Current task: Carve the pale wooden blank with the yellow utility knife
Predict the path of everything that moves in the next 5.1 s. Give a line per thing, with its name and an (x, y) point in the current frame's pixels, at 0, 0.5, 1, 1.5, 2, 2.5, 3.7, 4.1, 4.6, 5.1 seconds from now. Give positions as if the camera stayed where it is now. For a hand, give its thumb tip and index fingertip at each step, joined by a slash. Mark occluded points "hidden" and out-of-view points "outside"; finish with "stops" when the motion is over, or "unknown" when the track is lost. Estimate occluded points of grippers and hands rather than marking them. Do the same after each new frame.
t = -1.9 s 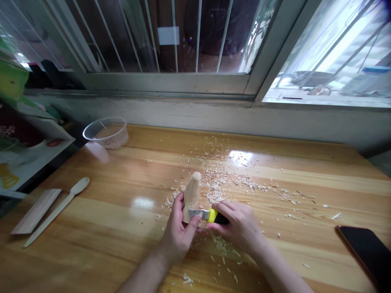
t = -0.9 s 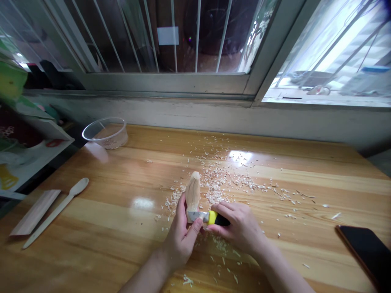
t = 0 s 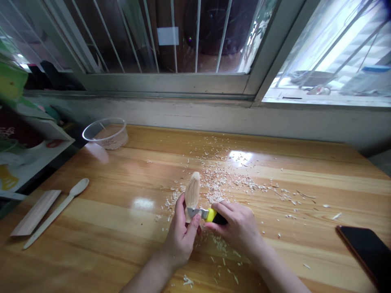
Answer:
pale wooden blank: (192, 197) (189, 196) (189, 195) (205, 215) (205, 203) (214, 208) (169, 261) (158, 259) (166, 245) (170, 267)
yellow and black utility knife: (216, 216) (215, 217) (227, 202) (231, 206) (231, 205) (240, 221) (239, 210) (240, 206) (239, 217) (204, 247)
left hand: (197, 212)/(187, 193) (197, 213)/(185, 192) (198, 208)/(188, 193) (199, 208)/(203, 219) (184, 194)/(192, 193) (205, 195)/(216, 194) (177, 239)/(177, 229) (151, 222)/(168, 233) (171, 234)/(173, 221) (182, 264)/(173, 226)
right hand: (204, 226)/(213, 214) (205, 224)/(213, 216) (218, 204)/(223, 200) (219, 209)/(221, 203) (216, 209)/(218, 208) (223, 222)/(217, 210) (230, 194)/(228, 201) (235, 190)/(231, 198) (256, 198)/(228, 210) (191, 263)/(194, 241)

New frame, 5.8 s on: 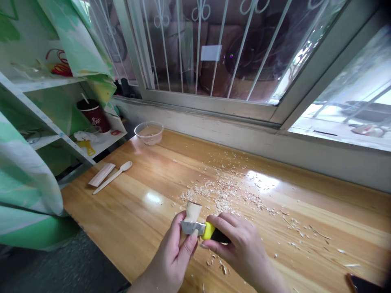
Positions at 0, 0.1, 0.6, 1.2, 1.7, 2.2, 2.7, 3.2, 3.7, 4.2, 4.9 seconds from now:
pale wooden blank: (188, 234) (189, 232) (188, 227) (190, 227) (192, 224) (194, 221) (195, 219) (196, 222) (197, 220) (199, 222) (203, 224)
yellow and black utility knife: (214, 234) (215, 231) (215, 228) (217, 227) (217, 224) (219, 222) (228, 209) (223, 224) (226, 225) (223, 225) (244, 216)
left hand: (193, 236)/(191, 216) (195, 230)/(194, 218) (198, 222)/(194, 211) (202, 223)/(198, 216) (201, 217)/(201, 223) (206, 215)/(203, 215) (207, 213)/(202, 216) (208, 218)/(207, 216) (205, 217)/(203, 206) unknown
right hand: (203, 237)/(206, 226) (204, 234)/(207, 222) (206, 238)/(209, 222) (207, 237)/(212, 222) (208, 231)/(212, 218) (211, 225)/(214, 215) (221, 210)/(223, 202) (212, 229)/(216, 218) (216, 228)/(219, 216) (214, 232)/(215, 219) (238, 205)/(228, 207)

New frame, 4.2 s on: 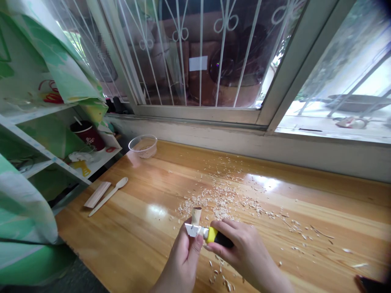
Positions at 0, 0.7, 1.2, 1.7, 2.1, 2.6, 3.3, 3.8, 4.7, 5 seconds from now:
pale wooden blank: (194, 236) (198, 238) (200, 223) (195, 206) (202, 213) (205, 218) (207, 217) stops
yellow and black utility knife: (218, 237) (238, 225) (234, 227) (225, 229) (233, 230) (235, 244) (237, 245) (237, 241) (239, 245) (238, 240)
right hand: (207, 246)/(211, 232) (230, 214)/(222, 216) (215, 226)/(217, 224) (209, 225)/(216, 233) (224, 233)/(225, 234) (222, 247)/(227, 248) (226, 256)/(227, 247) (223, 246)/(229, 239) (231, 257)/(232, 250) (227, 253)/(231, 241)

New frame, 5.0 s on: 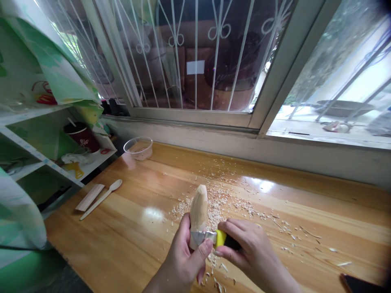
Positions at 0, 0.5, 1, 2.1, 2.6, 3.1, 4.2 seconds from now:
yellow and black utility knife: (227, 240) (228, 237) (228, 237) (228, 238) (245, 225) (230, 241) (230, 242)
left hand: (212, 236)/(205, 224) (206, 236)/(198, 218) (207, 237)/(196, 213) (208, 234)/(197, 213) (216, 241)/(201, 218) (210, 234)/(196, 212) (215, 245)/(208, 218)
right hand: (215, 254)/(221, 242) (216, 241)/(222, 235) (218, 247)/(223, 238) (216, 243)/(223, 237) (236, 228)/(237, 224) (219, 254)/(226, 244) (222, 258)/(227, 247)

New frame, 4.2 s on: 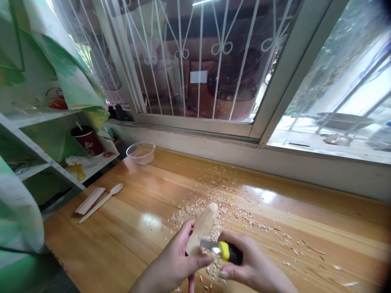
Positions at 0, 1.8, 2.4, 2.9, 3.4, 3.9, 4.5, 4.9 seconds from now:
pale wooden blank: (202, 230) (201, 241) (201, 238) (201, 239) (201, 240) (202, 242) (201, 240) (199, 239)
yellow and black utility knife: (230, 253) (228, 252) (227, 251) (226, 248) stops
left hand: (214, 255)/(208, 227) (208, 243)/(206, 222) (207, 245)/(202, 219) (206, 240)/(206, 224) (208, 238)/(209, 230) (211, 238)/(212, 233) (212, 238)/(212, 229) (206, 238)/(204, 222)
right hand: (221, 269)/(227, 258) (216, 263)/(220, 251) (216, 262)/(217, 251) (213, 257)/(218, 243) (214, 256)/(220, 240) (216, 252)/(219, 240) (214, 255)/(219, 245) (212, 254)/(218, 244)

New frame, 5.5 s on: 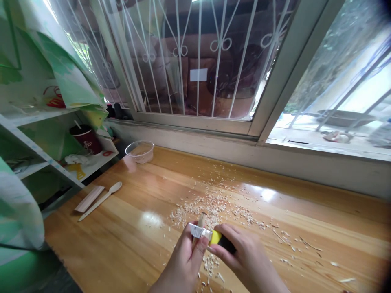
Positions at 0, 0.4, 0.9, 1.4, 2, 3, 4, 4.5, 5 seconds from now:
pale wooden blank: (197, 237) (196, 239) (204, 236) (206, 242) (214, 238) (201, 220) (207, 220) stops
yellow and black utility knife: (221, 241) (241, 240) (236, 237) (233, 238) (236, 233) (222, 247) (228, 248) stops
left hand: (205, 234)/(204, 226) (208, 232)/(207, 237) (206, 240)/(206, 226) (209, 221)/(198, 210) (231, 262)/(222, 250) (213, 244)/(206, 228) (218, 249)/(211, 230) (219, 245)/(211, 227) (219, 241)/(212, 232)
right hand: (211, 243)/(216, 241) (226, 231)/(222, 234) (218, 222)/(221, 233) (216, 223)/(212, 225) (221, 216)/(219, 212) (217, 235)/(225, 253) (220, 235)/(228, 256) (220, 233)/(230, 255) (223, 233)/(232, 251)

